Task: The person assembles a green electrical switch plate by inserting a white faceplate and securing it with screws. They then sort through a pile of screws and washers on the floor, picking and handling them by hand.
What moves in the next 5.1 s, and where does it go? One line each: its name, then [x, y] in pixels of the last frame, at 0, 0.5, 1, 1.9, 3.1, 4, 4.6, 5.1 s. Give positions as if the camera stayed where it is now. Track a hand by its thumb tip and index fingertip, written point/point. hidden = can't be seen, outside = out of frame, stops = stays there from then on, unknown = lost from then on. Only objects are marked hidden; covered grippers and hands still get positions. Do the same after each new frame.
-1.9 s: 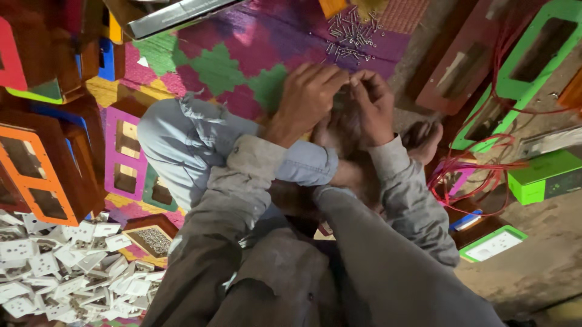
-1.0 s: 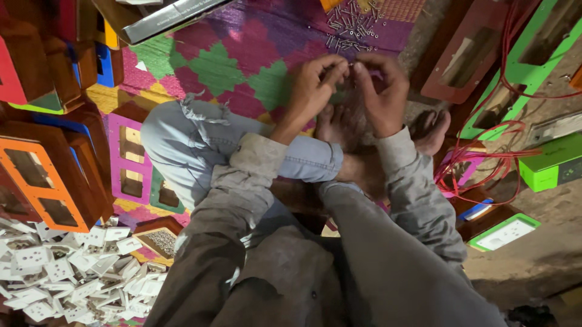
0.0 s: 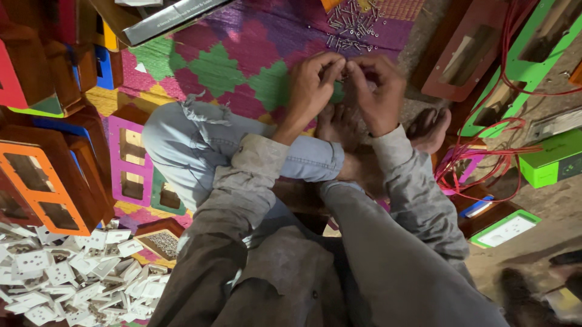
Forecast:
left hand: [342, 62]/[343, 63] [340, 62]/[341, 62] [337, 61]/[340, 61] [341, 54]/[340, 70] [329, 45]/[323, 51] [353, 77]/[352, 68] [338, 65]/[337, 74] [340, 63]/[340, 70]
right hand: [353, 66]/[354, 64] [361, 70]/[354, 62] [364, 64]/[367, 50] [347, 70]/[348, 65] [344, 91]/[350, 79] [358, 73]/[356, 73] [357, 72]/[361, 63] [361, 68]/[363, 56]

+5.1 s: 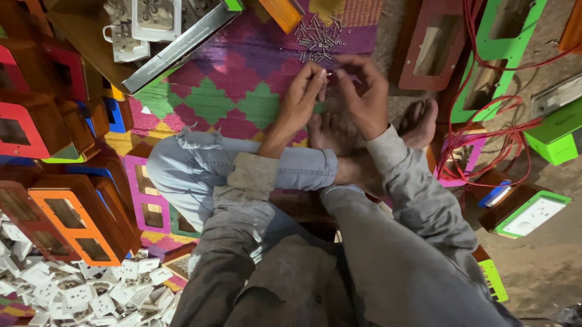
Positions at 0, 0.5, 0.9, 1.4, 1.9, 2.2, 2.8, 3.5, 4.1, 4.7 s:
left hand: [323, 75]/[325, 82] [322, 73]/[326, 79] [322, 72]/[325, 78] [322, 72]/[325, 78] [319, 71]/[324, 83] [313, 69]/[315, 92] [317, 67]/[314, 68] [305, 61]/[311, 86] [304, 60]/[311, 81] [326, 73]/[327, 63]
right hand: [340, 76]/[340, 65] [341, 75]/[340, 67] [339, 74]/[337, 65] [331, 76]/[330, 68] [329, 77]/[329, 71] [324, 82]/[326, 76] [324, 69]/[323, 66] [326, 53]/[333, 41] [320, 39]/[326, 38] [339, 75]/[339, 69]

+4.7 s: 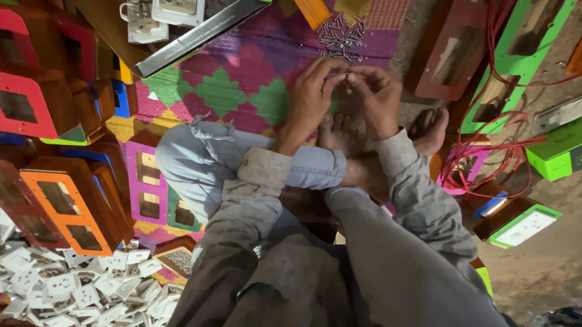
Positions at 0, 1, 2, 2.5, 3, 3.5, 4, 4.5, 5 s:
small metal screw: [347, 75] [326, 76] [308, 62] hidden hidden hidden hidden hidden hidden
left hand: [341, 73]/[344, 63] [320, 65]/[321, 83] [297, 63]/[300, 78] [294, 60]/[300, 80] [319, 39]/[311, 43] [317, 85]/[307, 85] [320, 82]/[310, 81] [317, 81]/[309, 79] [320, 74]/[322, 68]
right hand: [351, 76]/[352, 70] [333, 82]/[336, 76] [312, 76]/[316, 61] [313, 80]/[319, 63] [338, 47]/[346, 31] [344, 89]/[347, 78] [337, 93]/[338, 86] [330, 96]/[326, 75] [330, 79]/[331, 74]

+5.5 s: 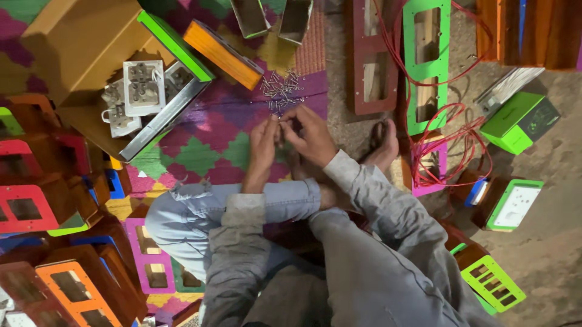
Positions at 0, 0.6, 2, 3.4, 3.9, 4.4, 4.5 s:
left hand: [273, 117]/[279, 130] [272, 118]/[279, 127] [281, 113]/[289, 128] [271, 109]/[278, 117] [267, 108]/[273, 121] [304, 126]/[304, 116] [306, 126]/[308, 116]
right hand: [284, 126]/[287, 120] [284, 126]/[286, 120] [292, 120]/[291, 115] [293, 104]/[296, 98] [317, 127]/[318, 118] [320, 120]/[322, 117] [322, 119]/[322, 115]

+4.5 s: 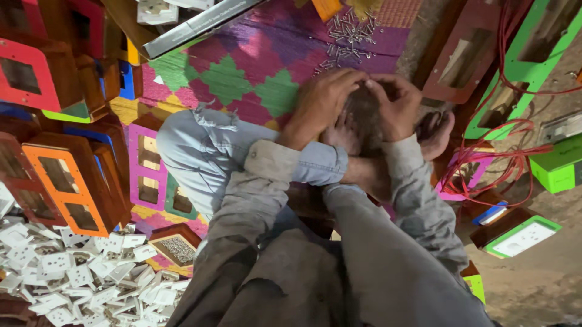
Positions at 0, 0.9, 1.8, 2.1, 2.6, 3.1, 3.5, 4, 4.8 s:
left hand: [356, 86]/[362, 76] [396, 60]/[397, 56] [411, 71]/[414, 60] [414, 85]/[415, 74] [399, 105]/[403, 92] [393, 102]/[393, 96] [393, 96]/[392, 101] [397, 99]/[399, 107] [388, 93]/[394, 103]
right hand: [370, 84]/[372, 79] [398, 63]/[398, 66] [423, 61]/[432, 45] [417, 75]/[427, 51] [399, 95]/[411, 78] [398, 102]/[409, 84] [400, 102]/[410, 86] [401, 104]/[408, 90] [390, 107]/[391, 95]

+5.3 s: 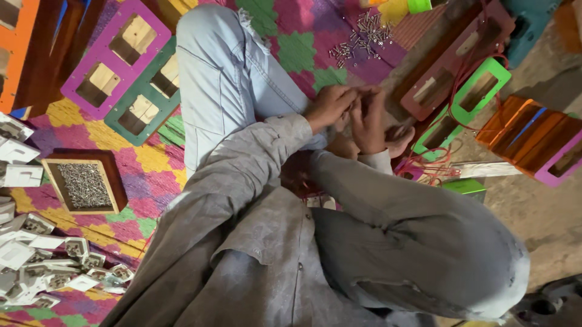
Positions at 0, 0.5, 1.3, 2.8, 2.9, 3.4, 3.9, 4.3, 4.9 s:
left hand: [357, 89]/[360, 102] [340, 66]/[341, 85] [336, 57]/[336, 71] [373, 80]/[375, 80] [368, 81]/[368, 89] [354, 84]/[349, 94] [355, 80]/[352, 90] [358, 76]/[359, 90] [351, 78]/[352, 92]
right hand: [355, 102]/[362, 90] [377, 30]/[385, 18] [346, 63]/[349, 59] [371, 92]/[372, 92] [366, 94]/[366, 94] [357, 92]/[358, 91] [355, 92]/[358, 89] [355, 92]/[364, 84] [354, 92]/[364, 83]

